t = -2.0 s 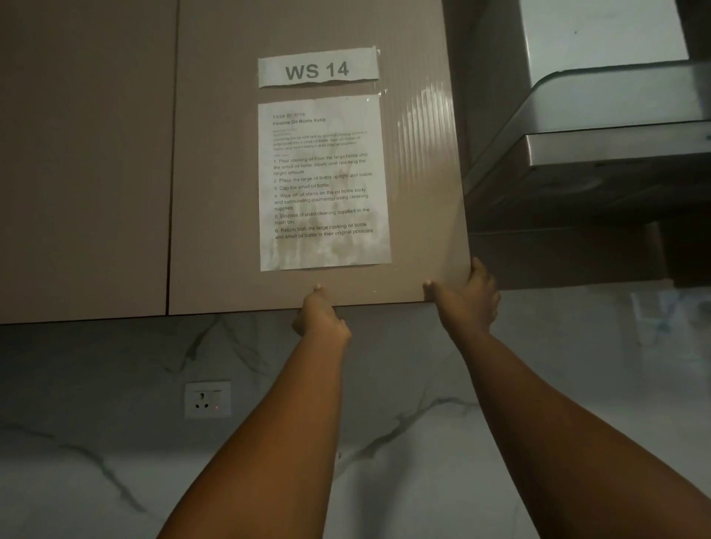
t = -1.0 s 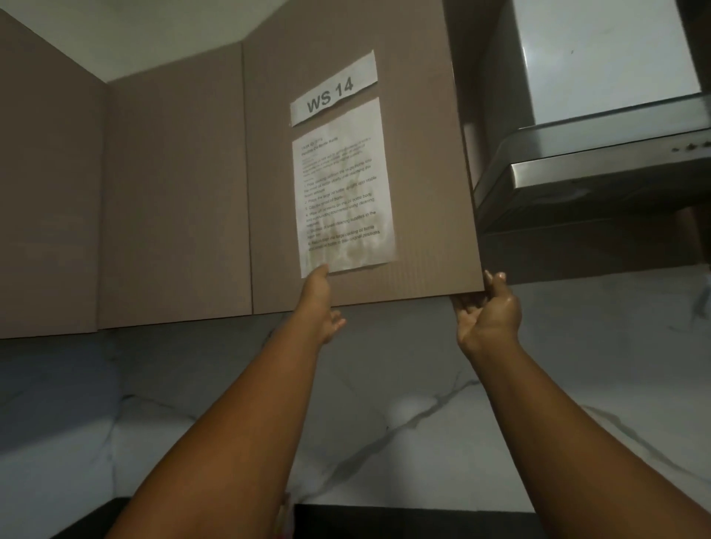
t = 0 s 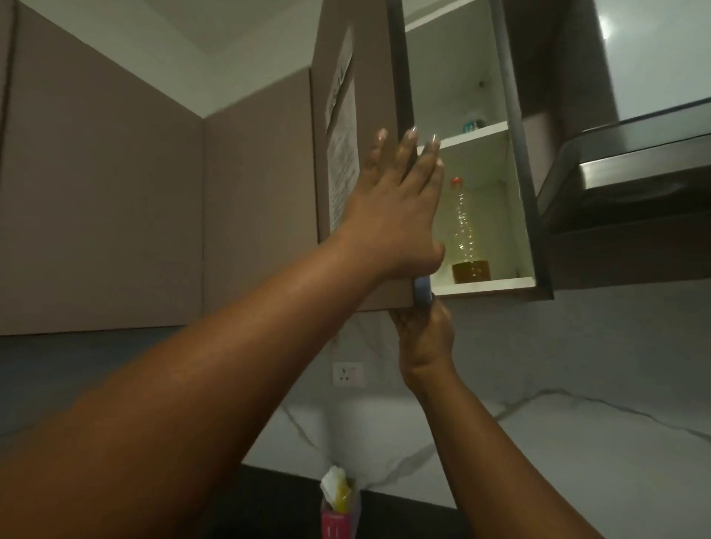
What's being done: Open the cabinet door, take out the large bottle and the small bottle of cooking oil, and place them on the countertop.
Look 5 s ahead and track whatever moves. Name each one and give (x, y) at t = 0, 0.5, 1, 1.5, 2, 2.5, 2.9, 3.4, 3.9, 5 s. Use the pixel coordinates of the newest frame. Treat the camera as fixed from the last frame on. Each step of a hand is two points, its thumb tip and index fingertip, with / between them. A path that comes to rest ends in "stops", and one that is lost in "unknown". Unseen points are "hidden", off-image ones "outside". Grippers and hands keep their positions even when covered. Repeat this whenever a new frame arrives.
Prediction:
brown cabinet door with white inner face: (361, 139) (297, 120) (256, 161) (243, 168) (244, 168) (282, 231) stops
large clear plastic oil bottle: (465, 233) (465, 233) (465, 233) (465, 233) (465, 233) (465, 233) (465, 233) (465, 233) (458, 236) (433, 235)
small glass oil bottle: hidden (398, 269) (398, 269) (398, 269) (398, 269) (398, 269) (398, 269) (398, 269) (399, 269) (383, 260)
red bottle cap: (457, 181) (457, 181) (457, 181) (457, 181) (457, 181) (457, 181) (457, 181) (457, 181) (457, 181) (434, 161)
black bottle cap with spout: hidden (396, 252) (396, 252) (396, 252) (396, 252) (396, 252) (396, 252) (396, 252) (396, 252) (388, 229)
left hand: (440, 229)/(443, 146) (367, 231)/(358, 152) (233, 260)/(224, 200) (165, 284)/(153, 230) (185, 280)/(165, 226) (368, 270)/(349, 230) (414, 269)/(385, 245) (419, 263)/(375, 248) (418, 268)/(386, 261) (408, 249)/(402, 249)
right hand: (418, 271)/(398, 274) (335, 270)/(314, 266) (218, 285)/(248, 258) (164, 300)/(194, 267) (177, 304)/(199, 269) (370, 283)/(381, 245) (453, 270)/(464, 233) (433, 256)/(478, 231) (444, 265)/(473, 240) (418, 265)/(452, 240)

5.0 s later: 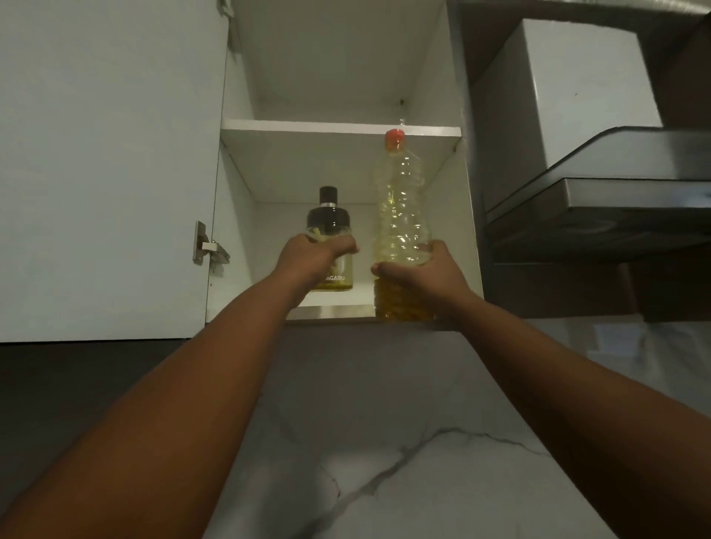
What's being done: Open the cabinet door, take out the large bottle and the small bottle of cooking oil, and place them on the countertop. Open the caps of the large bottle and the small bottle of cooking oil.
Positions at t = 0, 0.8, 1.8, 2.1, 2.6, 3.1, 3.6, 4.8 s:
large clear plastic oil bottle: (401, 228) (545, 472) outside outside outside outside outside outside
small glass oil bottle: (330, 251) outside outside outside outside stops
red bottle cap: (394, 138) (488, 325) outside outside outside outside outside outside
black bottle cap with spout: (329, 210) (398, 505) outside outside outside stops
left hand: (356, 244)/(343, 244) outside/(410, 534) outside outside outside outside outside outside
right hand: (374, 268)/(410, 243) outside/(538, 473) outside outside outside outside outside outside/(584, 516)

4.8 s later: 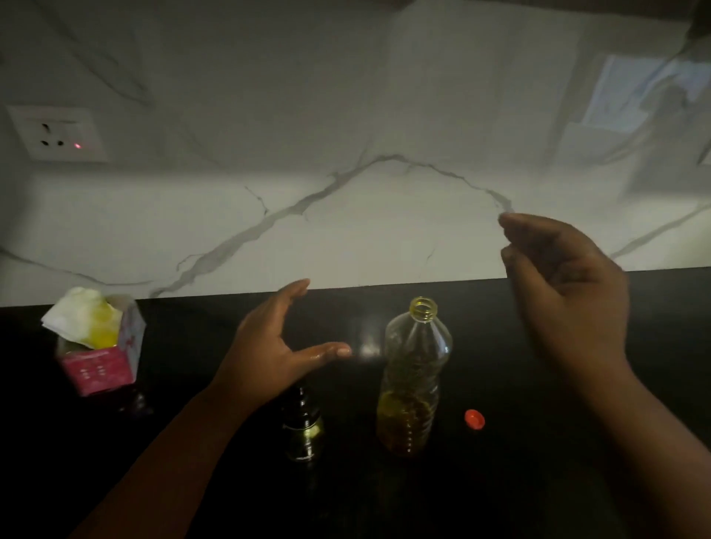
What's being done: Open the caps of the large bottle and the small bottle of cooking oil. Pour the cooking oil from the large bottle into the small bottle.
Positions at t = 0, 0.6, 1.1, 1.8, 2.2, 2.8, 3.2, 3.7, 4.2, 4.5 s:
small glass oil bottle: (301, 425) (288, 432) (291, 430) (292, 426) (292, 423) (292, 423) (292, 423) (292, 423) hidden hidden
black bottle cap with spout: (299, 397) (290, 395) (289, 375) (502, 431) (502, 446) (507, 439) hidden hidden hidden hidden
left hand: (349, 352)/(312, 276) (312, 435)/(312, 380) (312, 430)/(308, 390) (403, 422)/(377, 333) (412, 431)/(379, 347) (397, 425)/(344, 348) (293, 398)/(246, 323) (133, 378)/(112, 327) (98, 376)/(69, 340) (103, 382)/(76, 350)
right hand: (509, 250)/(508, 212) (299, 391)/(285, 375) (305, 376)/(304, 356) (484, 452)/(489, 410) (489, 464)/(508, 424) (501, 424)/(527, 354) (349, 355)/(388, 265) (99, 358)/(140, 280) (52, 326)/(72, 317) (55, 324)/(74, 320)

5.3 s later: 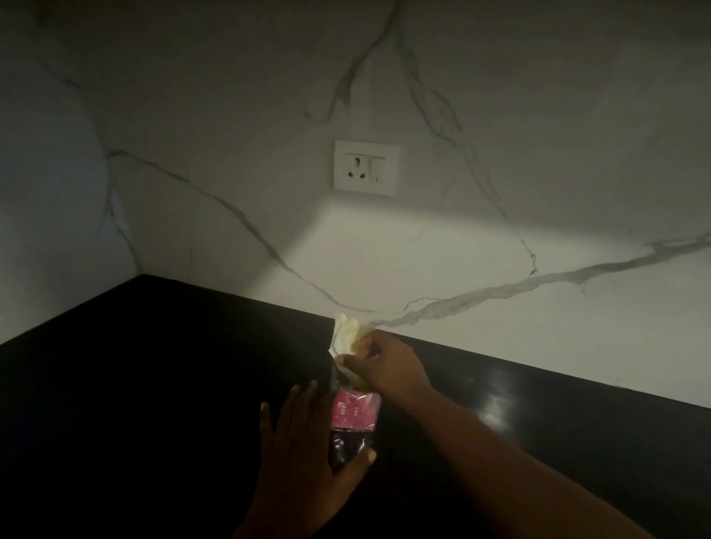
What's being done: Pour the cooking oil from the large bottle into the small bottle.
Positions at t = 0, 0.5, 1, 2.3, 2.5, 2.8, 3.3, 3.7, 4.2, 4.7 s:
left hand: (372, 453)/(331, 405) (369, 441)/(328, 408) (381, 469)/(337, 413) (393, 472)/(349, 420) (400, 468)/(354, 418) (415, 477)/(371, 414) (528, 534)/(463, 404) outside/(607, 492) outside outside
right hand: (342, 356)/(358, 349) (351, 355)/(351, 359) (370, 347)/(371, 359) (376, 350)/(371, 354) (381, 354)/(376, 359) (390, 365)/(385, 361) (467, 417)/(456, 394) (632, 532)/(603, 488) outside outside

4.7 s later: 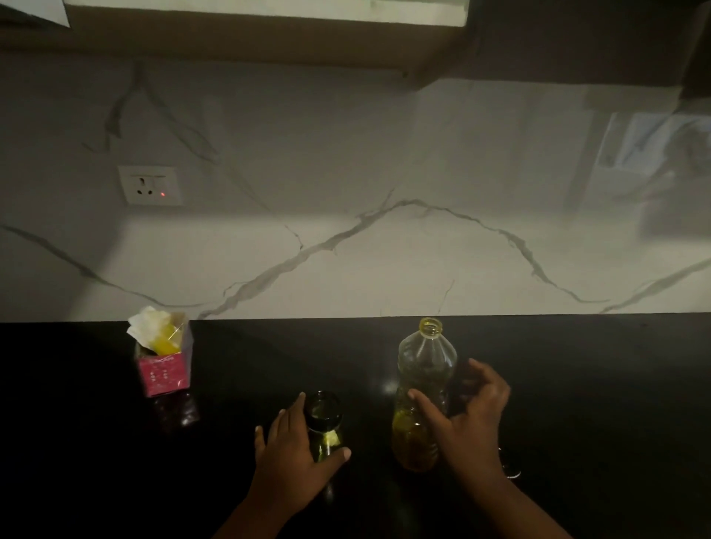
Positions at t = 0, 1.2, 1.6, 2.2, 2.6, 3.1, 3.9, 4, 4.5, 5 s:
large clear plastic oil bottle: (422, 391) (382, 350) (378, 362) (385, 374) (389, 376) (394, 372) (393, 367) stops
small glass oil bottle: (324, 427) (317, 403) (317, 400) (319, 400) (317, 398) stops
left hand: (349, 442)/(298, 386) (336, 414)/(324, 380) (336, 409)/(325, 379) (335, 413)/(324, 381) (335, 410)/(325, 379) (336, 408)/(324, 375) (335, 408)/(324, 375) (335, 408)/(324, 375) (333, 410)/(323, 379) (333, 408)/(323, 373)
right hand: (411, 402)/(463, 359) (362, 372)/(366, 321) (366, 384)/(358, 335) (374, 396)/(357, 342) (377, 398)/(358, 344) (381, 394)/(359, 341) stops

